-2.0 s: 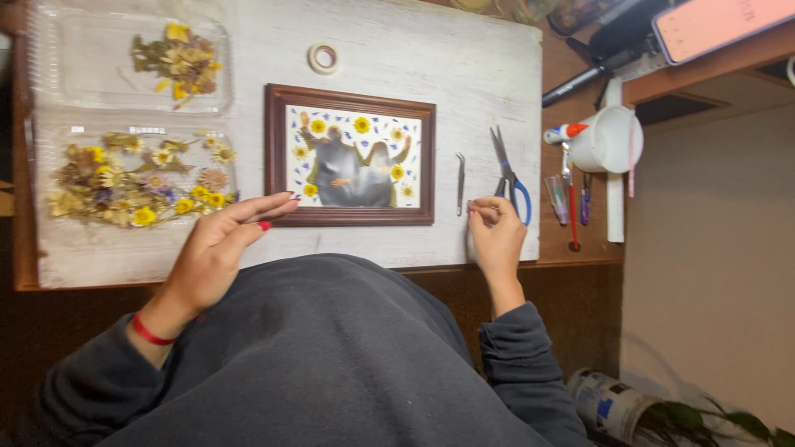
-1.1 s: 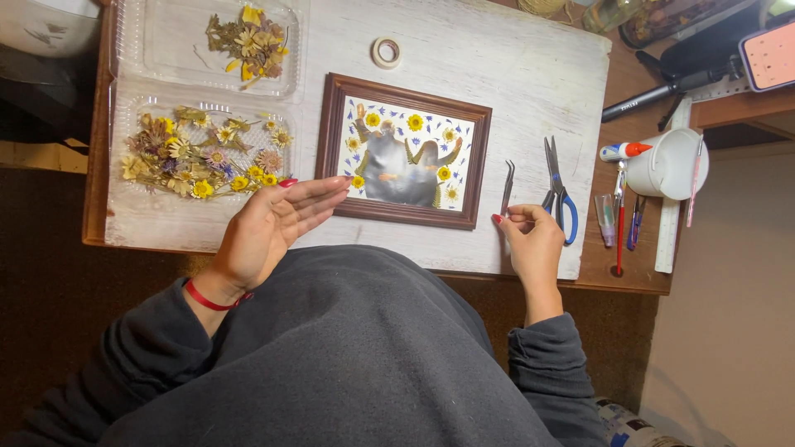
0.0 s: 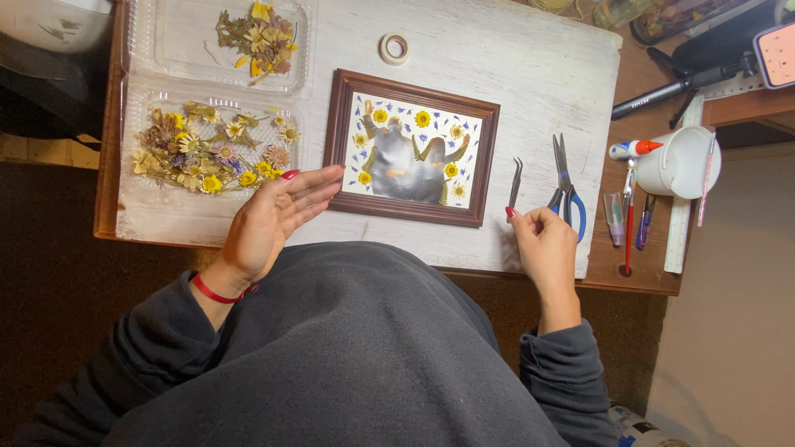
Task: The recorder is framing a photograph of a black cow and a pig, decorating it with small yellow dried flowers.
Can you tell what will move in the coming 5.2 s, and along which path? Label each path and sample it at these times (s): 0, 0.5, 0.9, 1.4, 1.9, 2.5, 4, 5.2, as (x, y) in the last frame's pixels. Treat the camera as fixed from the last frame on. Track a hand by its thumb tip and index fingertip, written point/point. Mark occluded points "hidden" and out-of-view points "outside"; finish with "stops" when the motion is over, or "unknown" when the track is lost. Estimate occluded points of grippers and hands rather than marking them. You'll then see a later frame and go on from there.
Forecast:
curved metal tweezers: (514, 190) (514, 190) (514, 191) (524, 198) (494, 179) (445, 190) stops
left hand: (279, 173)/(334, 170) (252, 160)/(331, 171) (252, 163)/(337, 178) (234, 167)/(313, 167) (250, 185)/(313, 169) (267, 197)/(369, 194) (291, 211)/(375, 203) (303, 212)/(381, 206)
right hand: (516, 217)/(522, 226) (541, 186)/(543, 178) (525, 199)/(516, 187) (542, 204)/(529, 193) (489, 180)/(486, 165) (439, 195)/(436, 187) stops

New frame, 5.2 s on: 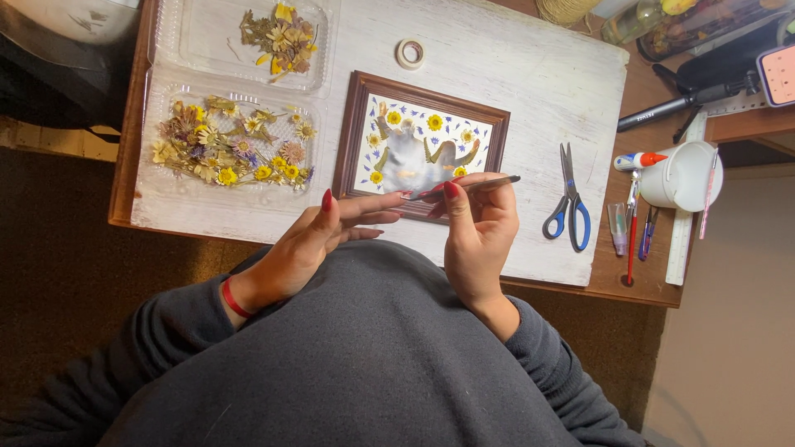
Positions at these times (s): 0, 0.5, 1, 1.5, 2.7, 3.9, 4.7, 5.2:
curved metal tweezers: (463, 189) (463, 188) (459, 185) (455, 183) (467, 186) (459, 211) (452, 218) (427, 233)
left hand: (328, 196)/(398, 197) (331, 196)/(399, 195) (333, 197)/(398, 191) (349, 212)/(398, 185) (352, 222)/(399, 185) (334, 209)/(402, 179) (331, 212)/(402, 182) (331, 199)/(400, 183)
right hand: (450, 187)/(456, 185) (453, 187)/(455, 186) (454, 182)/(452, 177) (451, 177)/(446, 175) (459, 185)/(461, 179) (446, 202)/(466, 200) (431, 206)/(450, 206) (410, 215)/(425, 215)

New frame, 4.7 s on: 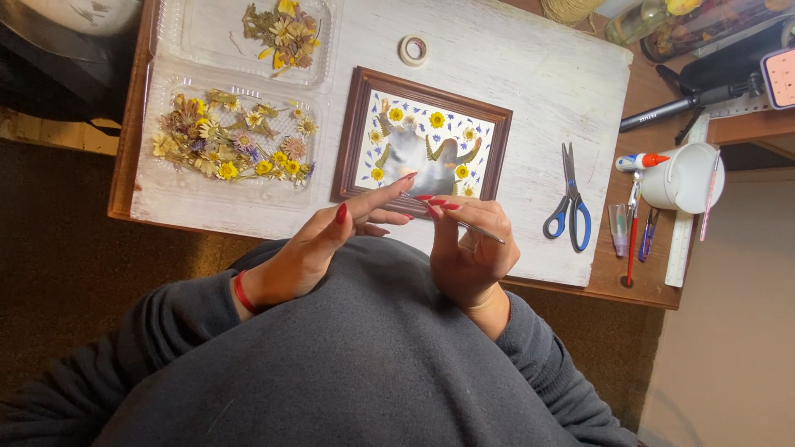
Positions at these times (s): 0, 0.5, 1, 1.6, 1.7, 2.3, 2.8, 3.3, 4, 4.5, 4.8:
curved metal tweezers: (457, 219) (432, 232) (473, 186) (466, 186) (466, 185) (465, 184) (456, 178) (453, 177) (456, 172) (456, 173) (449, 173)
left hand: (338, 210)/(407, 180) (336, 197)/(405, 182) (328, 185)/(402, 182) (331, 190)/(406, 188) (333, 191)/(404, 186) (345, 198)/(404, 186) (362, 190)/(359, 188) (375, 180)/(373, 179) (371, 174)/(371, 170) (363, 181)/(359, 176) (367, 185)/(365, 182)
right hand: (436, 205)/(456, 206) (415, 214)/(431, 215) (464, 187)/(469, 178) (455, 186)/(462, 178) (453, 184)/(461, 178) (450, 183)/(458, 181) (449, 175)/(453, 176) (446, 175)/(449, 172) (450, 168)/(451, 167) (454, 167)/(451, 167) (448, 168)/(445, 168)

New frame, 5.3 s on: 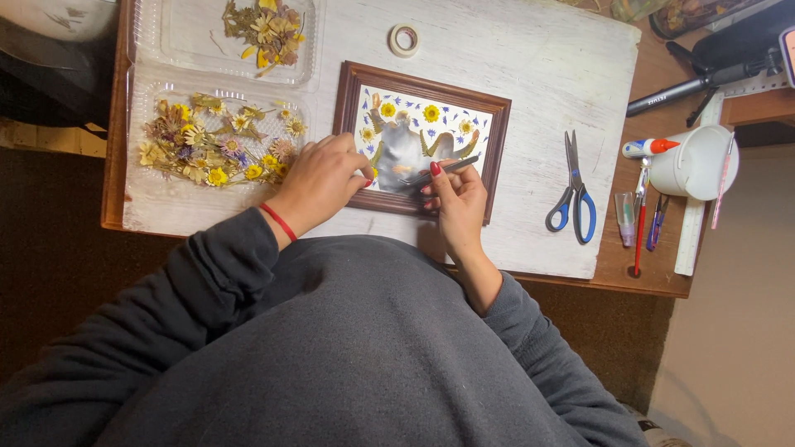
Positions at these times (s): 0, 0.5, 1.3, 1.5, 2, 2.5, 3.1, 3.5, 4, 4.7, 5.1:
curved metal tweezers: (441, 171) (443, 170) (439, 170) (426, 170) (415, 163) stops
left hand: (366, 183)/(366, 179) (377, 185)/(374, 177) (370, 176)/(362, 172) (355, 200)/(347, 196) (357, 223)/(351, 218) (348, 216)/(354, 212) (353, 201)/(364, 175) (359, 207)/(367, 173) (370, 223)/(368, 172) stops
right hand: (436, 168)/(437, 165) (439, 169)/(439, 166) (432, 168)/(433, 166) (419, 169)/(422, 167) (404, 163)/(408, 164) stops

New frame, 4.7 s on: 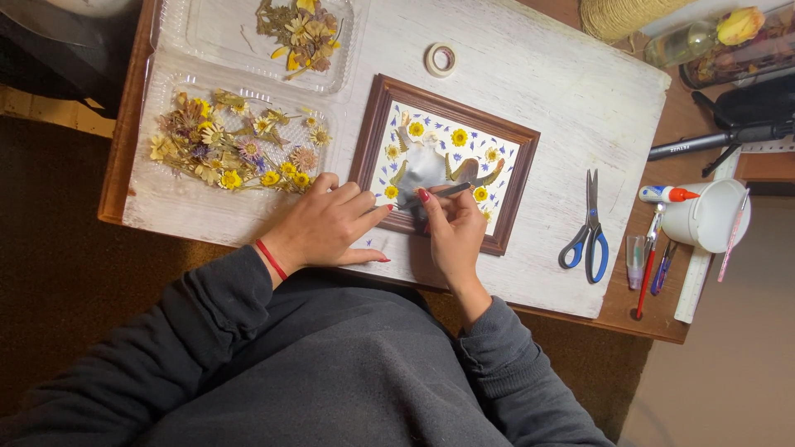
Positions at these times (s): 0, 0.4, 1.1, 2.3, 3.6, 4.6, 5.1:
curved metal tweezers: (436, 195) (436, 195) (436, 195) (435, 195) (427, 235) (438, 215) (443, 201)
left hand: (383, 256)/(387, 205) (383, 257)/(388, 205) (380, 255)/(386, 204) (383, 253)/(387, 206) (352, 266)/(360, 251) (355, 264)/(364, 242) (368, 232)/(373, 210)
right hand: (426, 195)/(430, 193) (426, 195)/(431, 195) (427, 196)/(431, 195) (426, 195)/(430, 194) (423, 237)/(424, 232) (427, 215)/(429, 214) (434, 199)/(437, 200)

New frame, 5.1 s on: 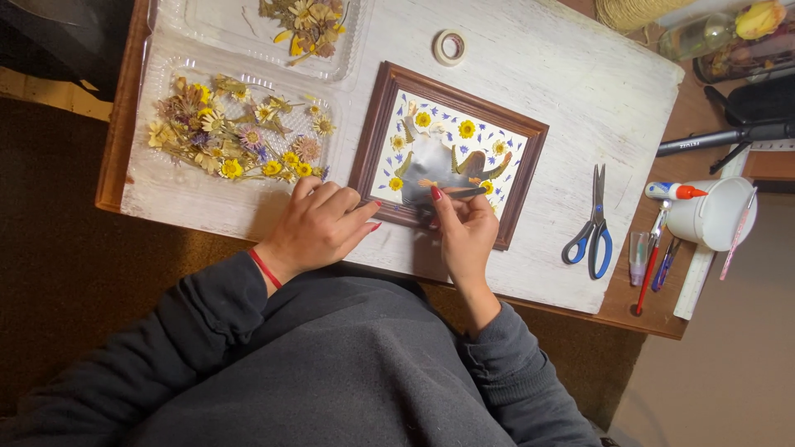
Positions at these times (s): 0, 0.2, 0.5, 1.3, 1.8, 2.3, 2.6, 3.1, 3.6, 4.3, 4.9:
curved metal tweezers: (448, 196) (446, 197) (441, 196) (445, 188) (445, 189) (446, 191) (446, 191) (445, 191) (445, 191) (473, 205) (448, 209)
left hand: (372, 225)/(377, 203) (372, 229)/(378, 209) (372, 230)/(378, 210) (382, 227)/(386, 201) (387, 233)/(392, 199) (394, 237)/(395, 201) (395, 240)/(396, 201) (392, 240)/(394, 200) (392, 239)/(394, 198) (391, 237)/(390, 197) (371, 234)/(371, 203)
right hand: (440, 194)/(442, 194) (436, 197)/(439, 195) (431, 197)/(435, 196) (434, 187)/(438, 188) (433, 186)/(437, 187) (435, 188)/(439, 189) (434, 189)/(439, 190) (435, 189)/(439, 190) (434, 189)/(438, 190) (471, 201)/(461, 203) (421, 213)/(420, 201)

